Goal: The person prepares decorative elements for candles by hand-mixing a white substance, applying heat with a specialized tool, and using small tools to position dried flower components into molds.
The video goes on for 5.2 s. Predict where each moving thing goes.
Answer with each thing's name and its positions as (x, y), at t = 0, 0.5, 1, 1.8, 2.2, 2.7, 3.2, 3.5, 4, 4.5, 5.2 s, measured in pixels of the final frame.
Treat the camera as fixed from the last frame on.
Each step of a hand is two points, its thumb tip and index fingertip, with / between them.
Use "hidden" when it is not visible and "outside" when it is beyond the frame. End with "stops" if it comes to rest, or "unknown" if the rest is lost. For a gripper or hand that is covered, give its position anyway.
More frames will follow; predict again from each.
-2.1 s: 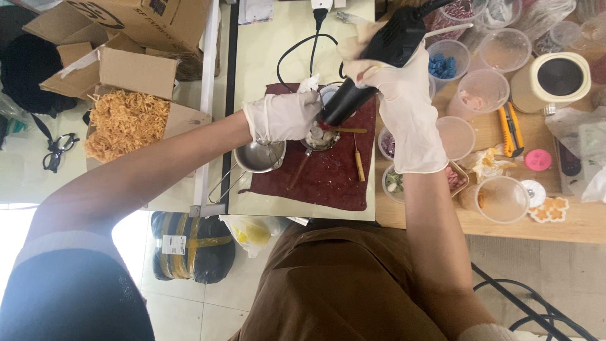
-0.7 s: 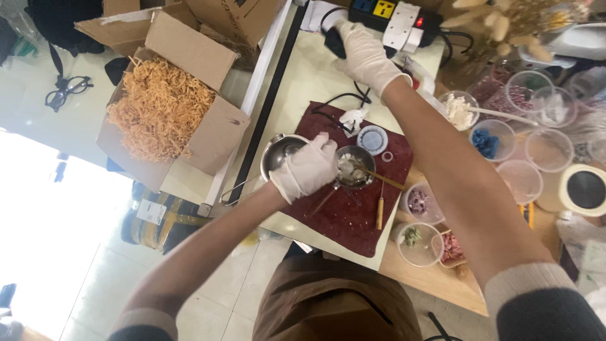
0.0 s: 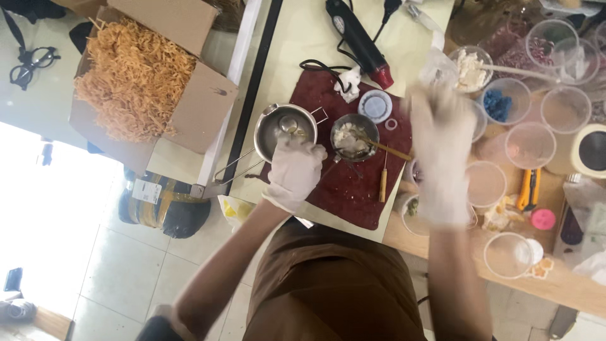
black tweezers: hidden (336, 167) (347, 182) (343, 193) (344, 197) (345, 203) (359, 198) (357, 193) (364, 193) (365, 186) (336, 195)
crumpled white tissue: (348, 84) (348, 84) (348, 84) (348, 84) (348, 84) (348, 84) (348, 84) (348, 84) (346, 85) (342, 98) (325, 140)
small translucent plastic piping coupler: hidden (349, 140) (350, 153) (339, 170) (338, 175) (339, 177) (353, 170) (350, 166) (362, 162) (358, 148) (321, 165)
left hand: (316, 164)/(317, 158) (330, 178)/(333, 179) (336, 191)/(341, 193) (317, 201)/(309, 180) (313, 197)/(304, 179) (324, 118)/(323, 108) (338, 61)/(346, 43) (340, 68)/(339, 58) (355, 80)/(341, 81) (335, 115)/(348, 98) (289, 118)/(337, 144)
right hand: (418, 98)/(410, 107) (339, 181)/(333, 186) (343, 200)/(335, 203) (344, 210)/(343, 208) (348, 212)/(347, 214) (347, 217)/(343, 220) (359, 214)/(354, 222) (359, 212)/(353, 221) (359, 209)/(356, 211) (368, 205)/(354, 212) (343, 216)/(332, 223)

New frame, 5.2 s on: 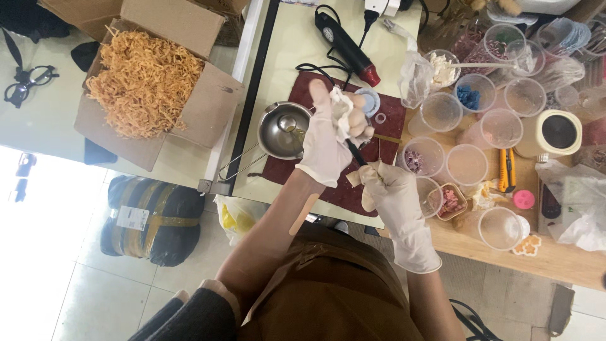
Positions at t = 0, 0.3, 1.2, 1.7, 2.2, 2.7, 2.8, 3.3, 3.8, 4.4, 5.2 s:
black tweezers: (356, 153) (364, 178) (381, 130) (386, 126) (383, 127) (384, 126) (384, 126) (364, 143) (364, 135) (378, 140) (384, 149)
crumpled white tissue: (341, 112) (321, 105) (337, 139) (338, 146) (336, 145) (333, 147) (332, 146) (344, 148) stops
small translucent plastic piping coupler: (343, 125) (321, 101) hidden hidden hidden hidden hidden hidden hidden hidden (360, 153)
left hand: (314, 85)/(357, 103) (301, 85)/(335, 93) (331, 111)/(331, 136) (338, 118)/(350, 131) (326, 114)/(349, 133) (336, 125)/(330, 143) (335, 122)/(328, 140) (340, 127)/(364, 118) (333, 121)/(364, 121) (322, 116)/(364, 111) (323, 125)/(351, 118)
right hand: (365, 171)/(354, 182) (382, 197)/(373, 206) (381, 152)/(367, 152) (386, 147)/(372, 150) (384, 149)/(370, 152) (386, 147)/(368, 152) (385, 148)/(368, 152) (346, 148)/(348, 142) (348, 136)/(344, 134) (358, 145)/(355, 140) (358, 166)/(361, 153)

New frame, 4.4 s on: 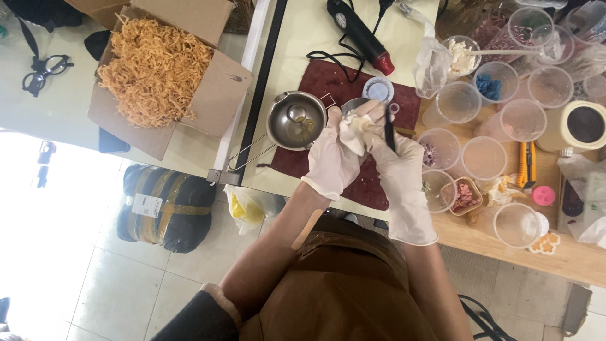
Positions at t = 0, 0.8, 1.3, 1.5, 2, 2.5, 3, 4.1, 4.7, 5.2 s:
black tweezers: (389, 130) (395, 140) (374, 189) (373, 185) (365, 166) (455, 162) (469, 95) (466, 49) (482, 13) outside
crumpled white tissue: (354, 133) (351, 134) (302, 144) (295, 141) (240, 125) (281, 111) (349, 101) (422, 36) (436, 55) (435, 60)
small translucent plastic piping coupler: hidden (370, 143) (364, 159) (362, 165) (358, 178) (373, 171) stops
clear plastic piping bag: (432, 66) (432, 66) (432, 66) (432, 66) (432, 66) (432, 66) (432, 66) (456, 100) (449, 107) (448, 104)
metal piping nozzle: (404, 9) (404, 9) (404, 9) (404, 9) (404, 9) (404, 9) (404, 9) (435, 14) (452, 51) (456, 53)
left hand: (331, 104)/(376, 99) (332, 113)/(362, 107) (289, 124)/(311, 126) (285, 123)/(306, 123) (225, 106)/(248, 104) (273, 88)/(293, 92) (341, 78)/(364, 86) (448, 28)/(444, 23) (464, 69)/(451, 62) (456, 73)/(449, 66)
right hand: (368, 135)/(365, 129) (367, 157)/(371, 143) (367, 190)/(371, 187) (365, 186)/(376, 169) (369, 178)/(366, 176) (443, 174)/(439, 168) (457, 92)/(455, 95) (447, 59)/(446, 52) (481, 35)/(470, 31) (518, 11)/(507, 17)

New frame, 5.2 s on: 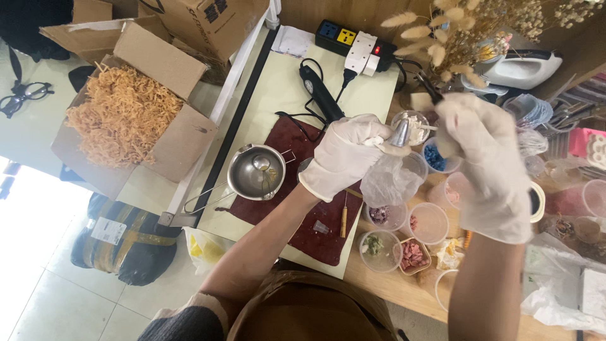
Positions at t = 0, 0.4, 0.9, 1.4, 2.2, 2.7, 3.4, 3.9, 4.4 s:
black tweezers: (431, 89) (456, 143) (446, 142) (434, 148) (441, 147) (412, 162) (376, 177) (346, 174) (372, 178)
crumpled white tissue: (374, 142) hidden hidden hidden (358, 124) (332, 130) (307, 135) stops
clear plastic piping bag: (388, 180) (387, 147) (391, 148) (388, 153) (366, 172) (317, 109) (299, 97) stops
metal piping nozzle: (401, 133) (405, 144) (399, 141) (393, 148) (420, 127) (394, 141) (376, 152) (360, 170) (352, 171)
left hand: (398, 152)/(393, 145) (386, 141)/(402, 137) (382, 139)/(399, 136) (384, 146)/(385, 149) (373, 137)/(379, 140) (294, 62)/(279, 45) (354, 166)/(353, 163) (351, 186)/(352, 162) (347, 175)/(342, 160)
right hand: (444, 111)/(436, 113) (496, 140)/(478, 140) (470, 148)/(465, 134) (466, 153)/(460, 142) (447, 160)/(442, 165) (421, 172)/(417, 177) (381, 188)/(370, 199) (364, 196)/(357, 206) (389, 194)/(384, 195)

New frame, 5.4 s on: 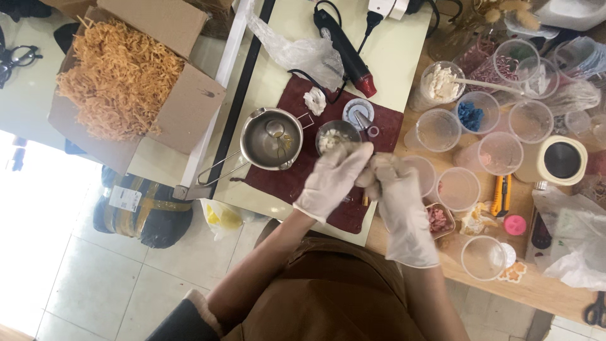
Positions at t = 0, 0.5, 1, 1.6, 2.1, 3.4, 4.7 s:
black heat gun with red nozzle: (347, 53) (347, 53) (345, 46) (407, 28) (391, 74) (434, 133) (403, 108)
black tweezers: (365, 138) (327, 172) hidden hidden hidden (305, 158) (314, 127)
metal piping nozzle: (367, 125) (330, 132) hidden hidden hidden hidden hidden
left hand: (370, 150)/(363, 159) (326, 141)/(332, 150) (300, 144)/(302, 156) (313, 142)/(313, 148) (317, 148)/(316, 153) (305, 157)/(324, 158) (322, 139)/(324, 137)
right hand: (379, 159)/(369, 161) (348, 154)/(342, 165) (328, 20)/(338, 11) outside (452, 44)/(422, 35) (424, 107)/(439, 95) (391, 90)/(413, 71)

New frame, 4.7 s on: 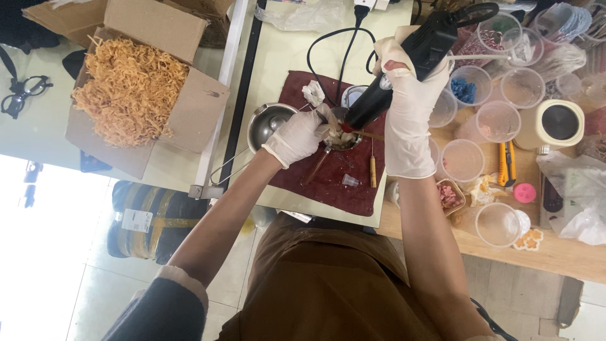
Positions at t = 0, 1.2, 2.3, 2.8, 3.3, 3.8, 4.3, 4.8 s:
left hand: (329, 127)/(331, 124) (324, 122)/(327, 117) (325, 125)/(327, 117) (327, 119)/(324, 112) (327, 120)/(321, 120) (324, 120)/(326, 110) (325, 118)/(327, 110) (321, 115)/(328, 114)
right hand: (389, 62)/(406, 43) (389, 57)/(409, 45) (381, 58)/(409, 43) (392, 62)/(416, 41) (392, 62)/(413, 42) (387, 58)/(404, 42) (388, 62)/(411, 43) (397, 62)/(426, 46)

